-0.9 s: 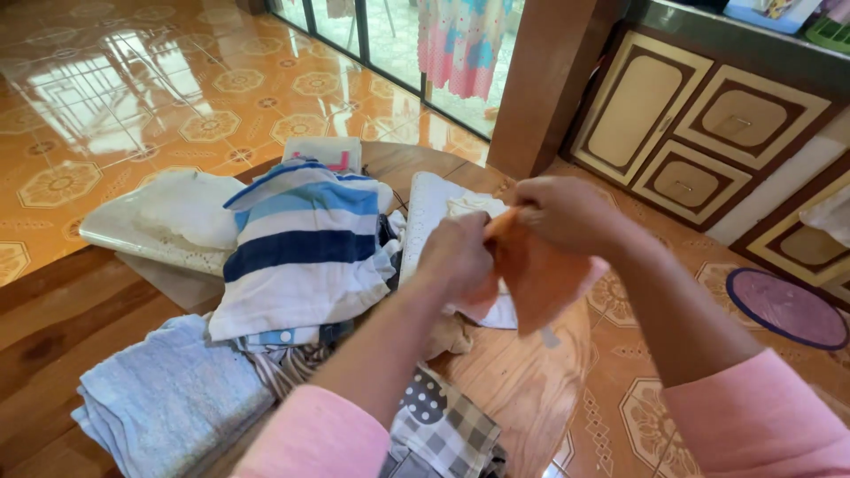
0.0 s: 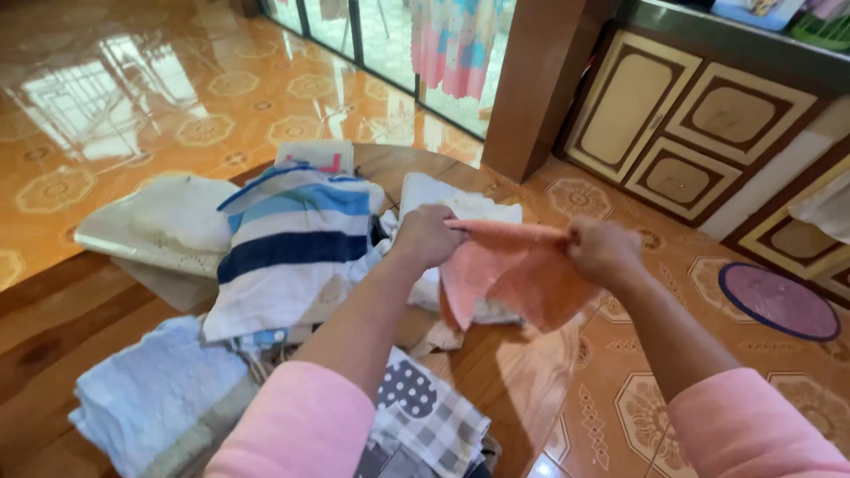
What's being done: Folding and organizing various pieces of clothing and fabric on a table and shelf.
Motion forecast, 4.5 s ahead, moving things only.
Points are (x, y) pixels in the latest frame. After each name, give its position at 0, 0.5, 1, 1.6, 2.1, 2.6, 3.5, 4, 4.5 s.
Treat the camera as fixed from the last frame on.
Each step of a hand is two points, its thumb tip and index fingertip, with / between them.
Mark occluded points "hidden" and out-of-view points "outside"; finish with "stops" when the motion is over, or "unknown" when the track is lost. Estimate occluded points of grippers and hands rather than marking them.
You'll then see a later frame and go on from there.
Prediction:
small orange towel: (515, 270) (484, 231) (434, 313) (410, 285) (140, 323) (186, 398) (170, 397) stops
cream towel: (481, 210) (481, 210) (481, 210) (481, 210) (481, 210) (481, 210) (481, 210) (466, 221) (584, 231)
left hand: (460, 238)/(458, 229) (437, 152)/(449, 192) (380, 253)/(446, 257) (386, 256)/(392, 240) (116, 368)/(110, 326) (187, 398)/(199, 379) (425, 284)/(424, 277) (497, 236)/(479, 238) (538, 209)/(535, 195)
right hand: (553, 249)/(560, 244) (514, 190)/(499, 190) (409, 273)/(387, 278) (401, 243)/(403, 237) (206, 311)/(194, 285) (254, 410)/(235, 402) (467, 273)/(472, 256) (479, 265)/(484, 246) (589, 210)/(573, 200)

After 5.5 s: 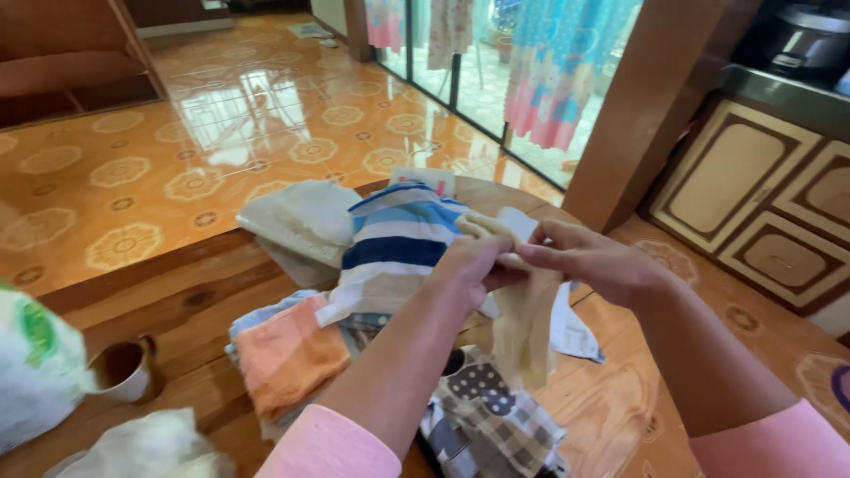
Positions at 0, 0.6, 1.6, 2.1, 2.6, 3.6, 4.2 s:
cream towel: (521, 303) (265, 255) (290, 347) (286, 325) stops
white eyelet cloth: (521, 226) (521, 226) (530, 258) (572, 220) (546, 246) (562, 249) (562, 249)
gray and white striped towel: (580, 339) (580, 339) (580, 339) (549, 295) (498, 207) (585, 95) (536, 234)
left hand: (510, 242)/(500, 240) (232, 218)/(225, 196) (369, 324)/(357, 324) (503, 327)/(515, 298) (458, 159)/(468, 152) (459, 184)/(447, 162) (486, 123)/(525, 138)
right hand: (516, 261)/(527, 254) (300, 209)/(276, 189) (472, 301)/(491, 264) (609, 236)/(609, 226) (555, 289)/(552, 261) outside (627, 158)/(622, 173)

